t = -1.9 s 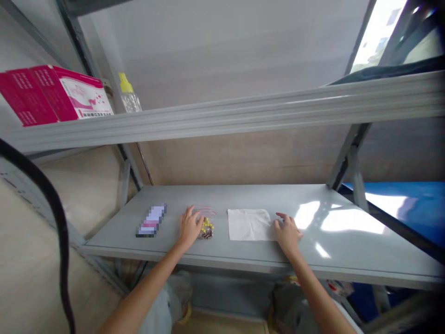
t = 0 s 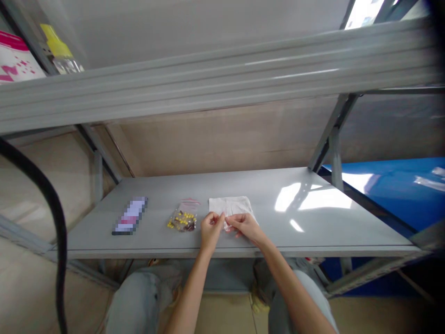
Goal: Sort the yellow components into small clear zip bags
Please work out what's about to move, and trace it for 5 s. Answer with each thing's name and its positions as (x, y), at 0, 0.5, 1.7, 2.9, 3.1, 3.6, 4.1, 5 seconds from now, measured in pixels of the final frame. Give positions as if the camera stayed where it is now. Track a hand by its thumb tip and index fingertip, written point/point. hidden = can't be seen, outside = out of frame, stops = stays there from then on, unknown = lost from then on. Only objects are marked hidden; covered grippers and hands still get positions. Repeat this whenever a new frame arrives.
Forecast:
left hand: (224, 214)/(219, 225) (225, 214)/(222, 228) (221, 215)/(223, 226) (220, 219)/(221, 228) (224, 221)/(224, 229) (237, 232)/(235, 203) (229, 224)/(236, 219) (217, 225)/(226, 221)
right hand: (226, 219)/(225, 225) (223, 220)/(220, 227) (223, 219)/(222, 219) (227, 218)/(221, 215) (225, 224)/(217, 224) (227, 224)/(221, 209) (228, 223)/(224, 226) (220, 227)/(218, 229)

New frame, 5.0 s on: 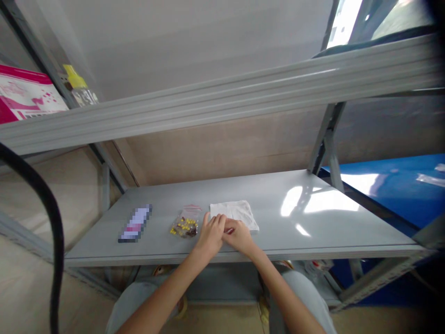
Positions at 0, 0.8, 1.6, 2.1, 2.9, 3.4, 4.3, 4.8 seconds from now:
small clear zip bag: (228, 228) (235, 203) (246, 219) (247, 220) (247, 219) (246, 219) (226, 224) (222, 225)
small bunch of yellow components: hidden (246, 210) (259, 217) (258, 211) (236, 216) stops
left hand: (218, 230)/(226, 225) (239, 215)/(225, 197) (238, 220)/(232, 207) (239, 223)/(234, 209) (238, 223)/(236, 211) (238, 223)/(235, 211) (217, 222)/(219, 222) (213, 219)/(217, 219)
right hand: (220, 231)/(219, 233) (245, 203)/(240, 200) (257, 209)/(253, 208) (253, 208)/(258, 201) (256, 206)/(253, 204) (255, 206)/(254, 204) (237, 211)/(239, 217) (227, 218)/(224, 216)

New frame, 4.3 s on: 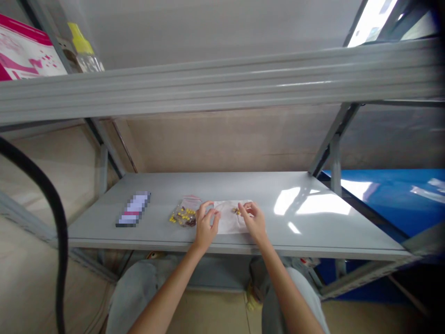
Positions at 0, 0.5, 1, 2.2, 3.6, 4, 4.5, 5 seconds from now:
small clear zip bag: (227, 216) (224, 216) (223, 217) (224, 218) (227, 215) (226, 216) (213, 211) (200, 205)
left hand: (218, 214)/(220, 214) (215, 211)/(218, 211) (216, 211)/(219, 214) (217, 211)/(220, 213) (212, 208)/(212, 208) (211, 211)/(209, 199) (222, 226)/(223, 216) (209, 215)/(208, 208)
right hand: (240, 205)/(240, 211) (229, 211)/(226, 208) (229, 209)/(226, 212) (227, 209)/(222, 212) (243, 205)/(244, 204) (248, 215)/(247, 212) (255, 214)/(251, 210) (255, 216)/(250, 212)

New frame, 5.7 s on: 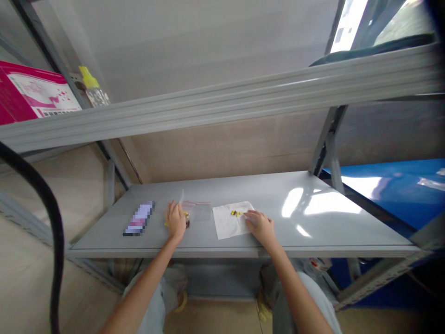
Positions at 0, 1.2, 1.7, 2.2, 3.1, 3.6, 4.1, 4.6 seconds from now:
small clear zip bag: (179, 208) (222, 216) (226, 219) (228, 220) (227, 221) (225, 221) (226, 223) (224, 225)
left hand: (181, 207)/(184, 204) (208, 211)/(212, 212) (223, 216)/(220, 216) (225, 220)/(227, 226) (227, 218)/(227, 226) (221, 215)/(225, 226) stops
right hand: (249, 220)/(244, 215) (232, 218)/(229, 216) (230, 217)/(229, 213) (228, 220)/(228, 209) (227, 220)/(231, 208) (225, 219)/(229, 208) (226, 220)/(223, 220) (224, 220)/(222, 222)

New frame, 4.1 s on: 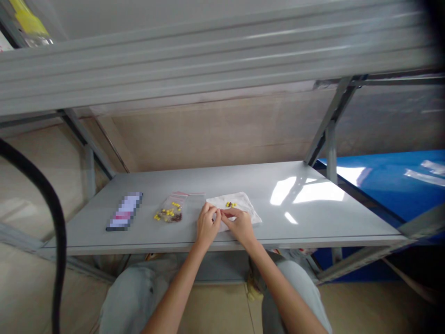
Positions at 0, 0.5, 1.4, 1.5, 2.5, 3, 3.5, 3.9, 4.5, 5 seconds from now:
small clear zip bag: (223, 222) (221, 223) (223, 216) (224, 216) (229, 206) (232, 207) (235, 200) (241, 205) stops
small bunch of yellow components: hidden hidden hidden hidden (234, 211) (239, 213) (246, 205) (251, 206) (242, 205) (236, 204)
left hand: (219, 211)/(222, 216) (217, 211)/(219, 218) (218, 218)/(220, 223) (220, 220)/(221, 226) (237, 198)/(231, 192) (237, 202)/(231, 198) (238, 204)/(220, 187) (240, 212)/(231, 193) (236, 211)/(233, 197) (236, 211)/(232, 201)
right hand: (220, 214)/(217, 214) (218, 214)/(216, 216) (220, 218)/(213, 219) (220, 219)/(213, 220) (238, 196)/(222, 201) (241, 206)/(235, 199) (248, 199)/(244, 199) (252, 200)/(249, 201) (251, 201)/(251, 196) (251, 197)/(249, 193)

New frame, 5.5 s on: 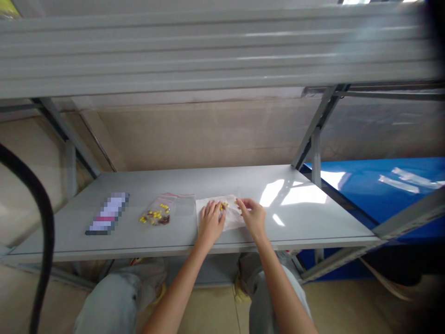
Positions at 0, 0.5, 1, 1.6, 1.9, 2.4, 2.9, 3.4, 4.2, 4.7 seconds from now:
small clear zip bag: (232, 209) (233, 210) (233, 210) (218, 215) (204, 223) (204, 218) (207, 219) (206, 221) (202, 225) (203, 229)
left hand: (225, 214)/(223, 204) (224, 214)/(222, 203) (227, 216)/(221, 201) (212, 215)/(215, 211) (196, 218)/(199, 225) (198, 211)/(197, 221) (197, 208)/(201, 216) (199, 209)/(202, 217) (199, 210)/(199, 215) (201, 213)/(203, 216)
right hand: (239, 200)/(238, 203) (240, 200)/(239, 200) (243, 199)/(240, 200) (227, 205)/(224, 203) (212, 217)/(210, 208) (207, 217)/(203, 219) (214, 209)/(211, 210) (214, 208)/(211, 211) (210, 211)/(210, 216) (206, 213)/(206, 218)

